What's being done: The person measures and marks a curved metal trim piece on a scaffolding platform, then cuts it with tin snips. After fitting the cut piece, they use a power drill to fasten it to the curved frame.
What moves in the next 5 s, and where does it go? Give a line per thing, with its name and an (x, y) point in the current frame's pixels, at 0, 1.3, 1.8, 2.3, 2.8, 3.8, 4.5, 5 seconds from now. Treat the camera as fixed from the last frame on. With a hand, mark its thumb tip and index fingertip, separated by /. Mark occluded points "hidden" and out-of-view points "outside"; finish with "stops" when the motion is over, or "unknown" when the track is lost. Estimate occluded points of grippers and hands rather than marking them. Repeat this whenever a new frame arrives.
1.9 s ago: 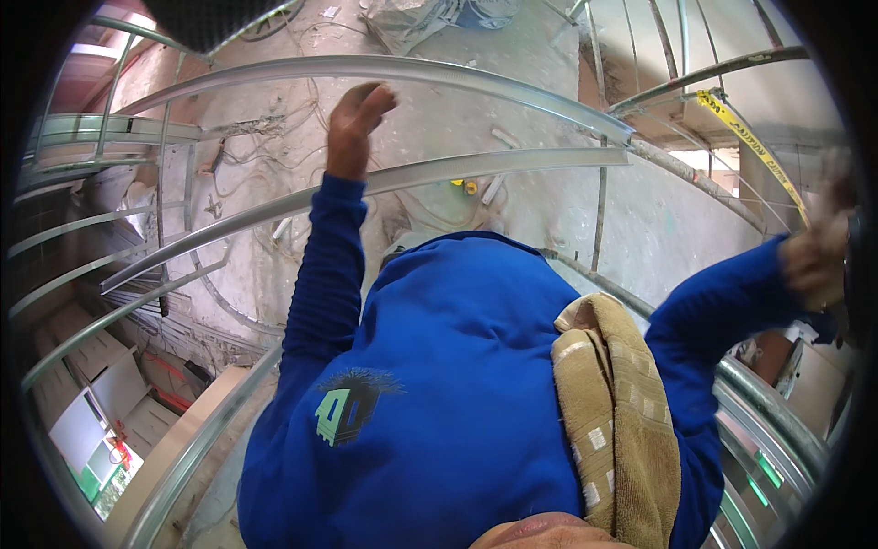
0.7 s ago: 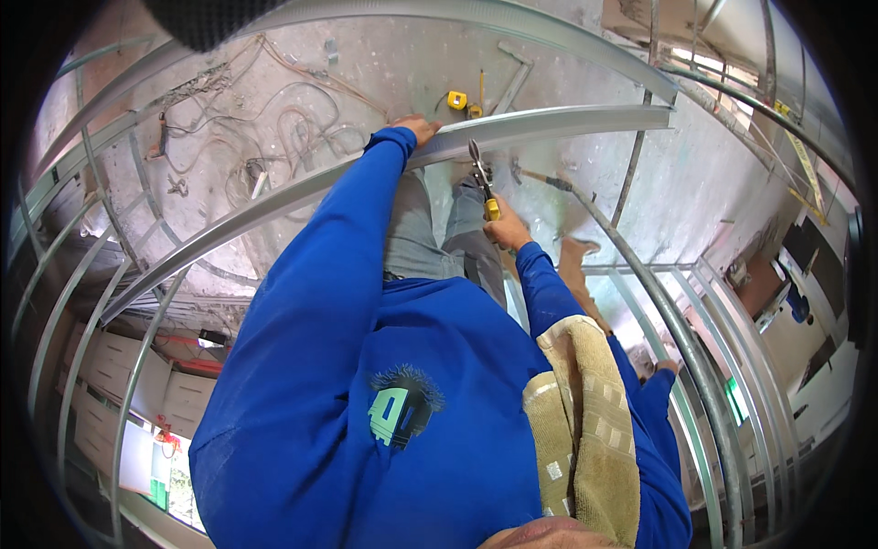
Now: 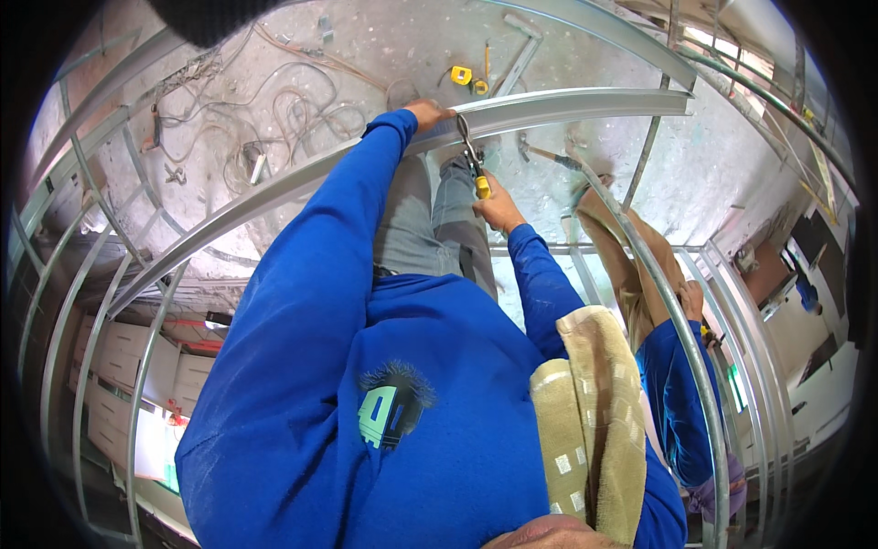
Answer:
yellow-handled tin snips: (476, 167) (484, 194) (483, 187) (483, 187) (484, 185) (487, 198) (483, 195) (479, 193)
long silver metal channel: (364, 148) (376, 160) (378, 164) (375, 167) (375, 169) (369, 146) (372, 147) (379, 160)
left hand: (456, 113)/(438, 115) (436, 139)/(436, 136) (434, 144)/(438, 139) (435, 144)/(439, 141) (436, 145)/(439, 142) (436, 127)/(428, 115) (458, 145)/(428, 119) (460, 156)/(436, 133)
right hand: (474, 205)/(480, 169) (480, 231)/(490, 202) (480, 226)/(484, 191) (481, 218)/(486, 195) (479, 216)/(485, 198) (481, 233)/(485, 217) (478, 228)/(482, 215) (474, 226)/(478, 217)

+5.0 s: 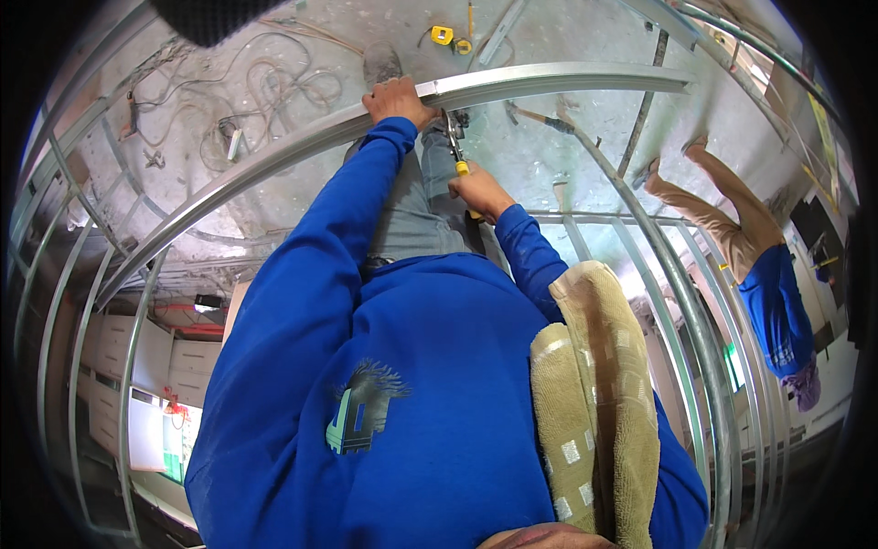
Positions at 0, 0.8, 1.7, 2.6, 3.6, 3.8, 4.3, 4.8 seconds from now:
yellow-handled tin snips: (457, 151) (455, 153) (460, 140) (474, 122) (611, 153) (611, 159) (609, 251) (541, 251)
long silver metal channel: (350, 122) (349, 126) (338, 116) (311, 106) (368, 238) (388, 231) (447, 208) (454, 232)
left hand: (435, 112)/(408, 90) (413, 100)/(410, 94) (413, 81)/(412, 76) (430, 61)/(413, 44) (488, 216)/(476, 165) (492, 210)/(479, 164) (535, 198)/(529, 153) (536, 213)/(527, 170)
right hand: (451, 187)/(457, 178) (454, 183)/(462, 173) (453, 177)/(463, 167) (474, 160)/(478, 145) (594, 171)/(603, 156) (586, 177)/(585, 159) (584, 292)/(585, 238) (533, 285)/(535, 251)

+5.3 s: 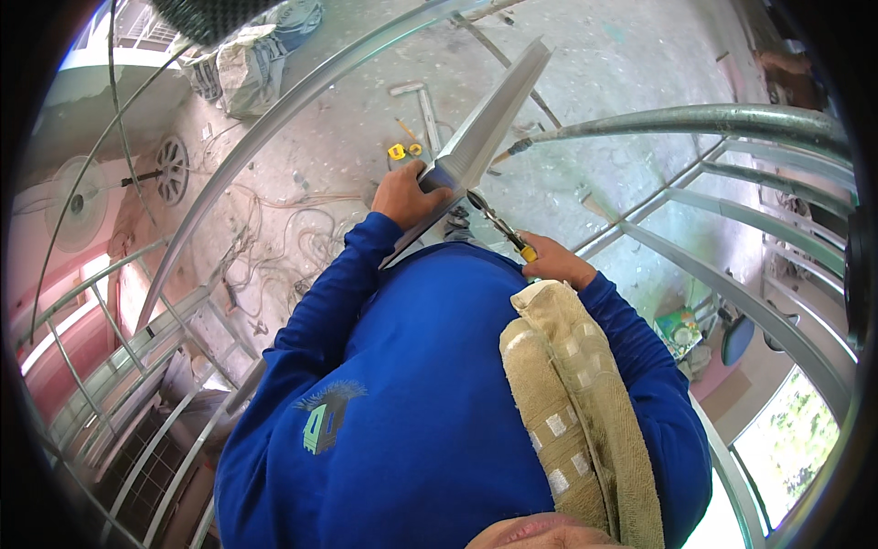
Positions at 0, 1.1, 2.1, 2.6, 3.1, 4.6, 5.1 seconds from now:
long silver metal channel: (395, 247) (401, 259) (398, 255) (390, 253) (385, 258) stops
left hand: (446, 191)/(423, 174) (466, 202)/(451, 161) (468, 201)/(454, 163) (466, 197)/(450, 155) stops
right hand: (523, 272)/(508, 236) (522, 272)/(523, 245) (516, 261)/(513, 238) (509, 255)/(507, 232) (506, 253)/(504, 239) (514, 263)/(508, 256) (510, 256)/(502, 246)

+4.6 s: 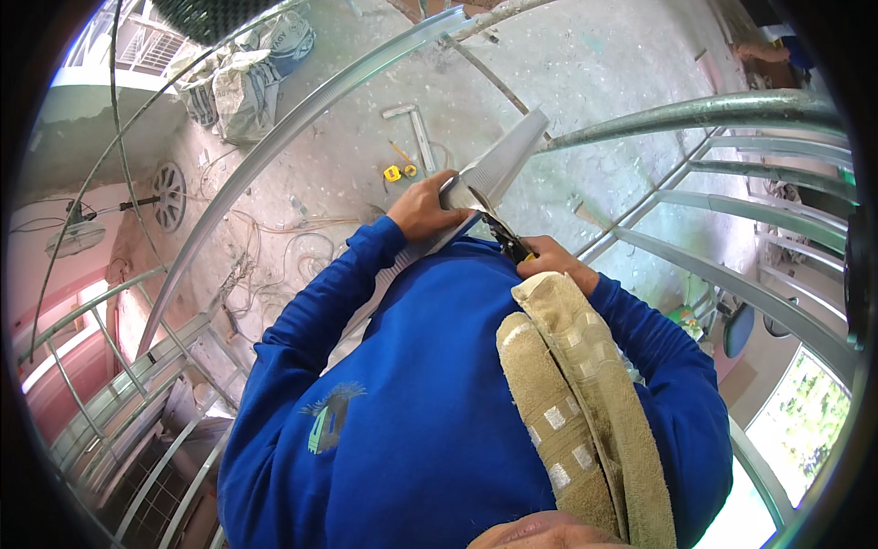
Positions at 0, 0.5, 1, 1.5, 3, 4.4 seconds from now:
yellow-handled tin snips: (509, 242) (504, 235) (503, 234) (501, 226) (498, 225) (489, 233)
left hand: (471, 214)/(454, 175) (471, 210)/(453, 169) (465, 208)/(451, 171) (462, 206)/(447, 169) (463, 198)/(451, 176) (456, 213)/(458, 212)
right hand: (517, 269)/(510, 264) (512, 263)/(504, 255) (514, 259)/(501, 257) (510, 253)/(498, 249) (499, 244)/(494, 239) (489, 254)/(492, 237)

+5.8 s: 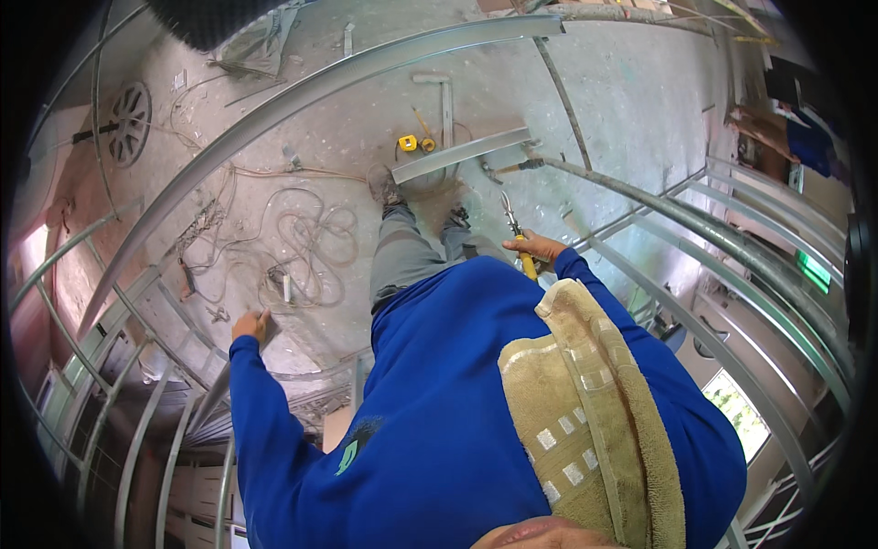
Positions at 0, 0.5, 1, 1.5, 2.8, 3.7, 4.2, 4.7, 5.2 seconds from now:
yellow-handled tin snips: (517, 233) (506, 201) (499, 225) (487, 240) (600, 112) (601, 147) (587, 166) (579, 175) (566, 179)
long silver metal channel: (213, 395) hidden hidden hidden (275, 462) stops
short silver metal channel: (461, 154) (461, 154) (461, 154) (469, 150) (484, 130) (484, 124) (494, 142) (477, 159) (455, 187)
left hand: (267, 310)/(259, 319) (325, 231)/(309, 221) (455, 168)/(452, 162) (421, 155)/(417, 154) (378, 235)/(366, 226) (522, 108)/(492, 101) (521, 126)/(484, 127) (507, 147)/(471, 145) (492, 164)/(454, 163)
right hand: (505, 245)/(515, 242) (498, 204)/(496, 209) (500, 229)/(483, 233) (478, 243)/(469, 244) (579, 120)/(579, 106) (591, 203)/(592, 142) (583, 217)/(582, 155) (578, 218)/(573, 171) (568, 220)/(564, 194)

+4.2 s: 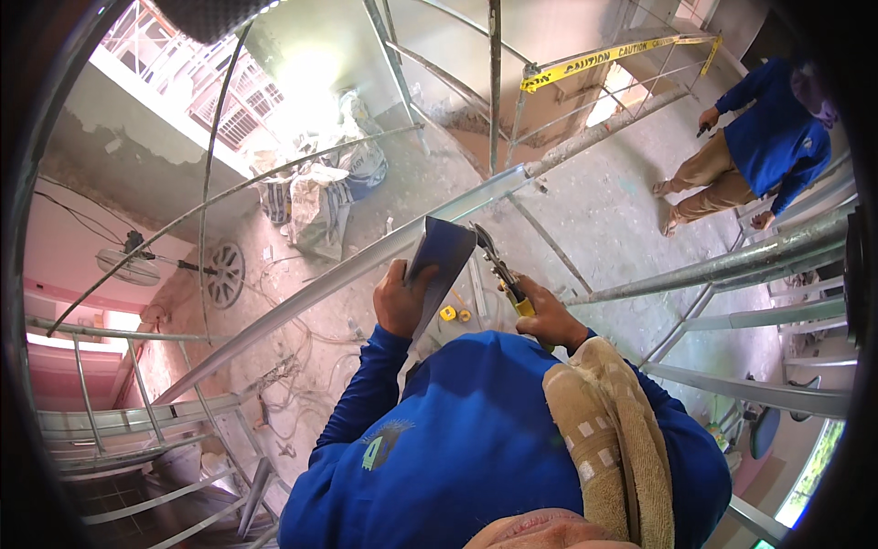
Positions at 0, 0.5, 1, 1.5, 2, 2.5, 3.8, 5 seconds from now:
yellow-handled tin snips: (509, 281) (514, 292) (514, 301) (518, 320) (524, 321) (521, 319) (513, 319) (531, 302)
short silver metal channel: (431, 285) (430, 302) (429, 328) (433, 343) (417, 364) (415, 359) (403, 365) (420, 344)
left hand: (433, 267)/(411, 275) (436, 286)/(416, 291) (440, 303)/(420, 309) (446, 333)/(437, 324) (454, 336)/(440, 325) (452, 335)/(440, 326) (437, 359)/(431, 367) (451, 316)/(430, 318)
right hand: (517, 324)/(506, 275) (522, 328)/(512, 291) (523, 334)/(520, 315) (534, 349)/(514, 323) (539, 351)/(521, 326) (532, 347)/(526, 328) (531, 348)/(515, 320) (550, 338)/(530, 302)

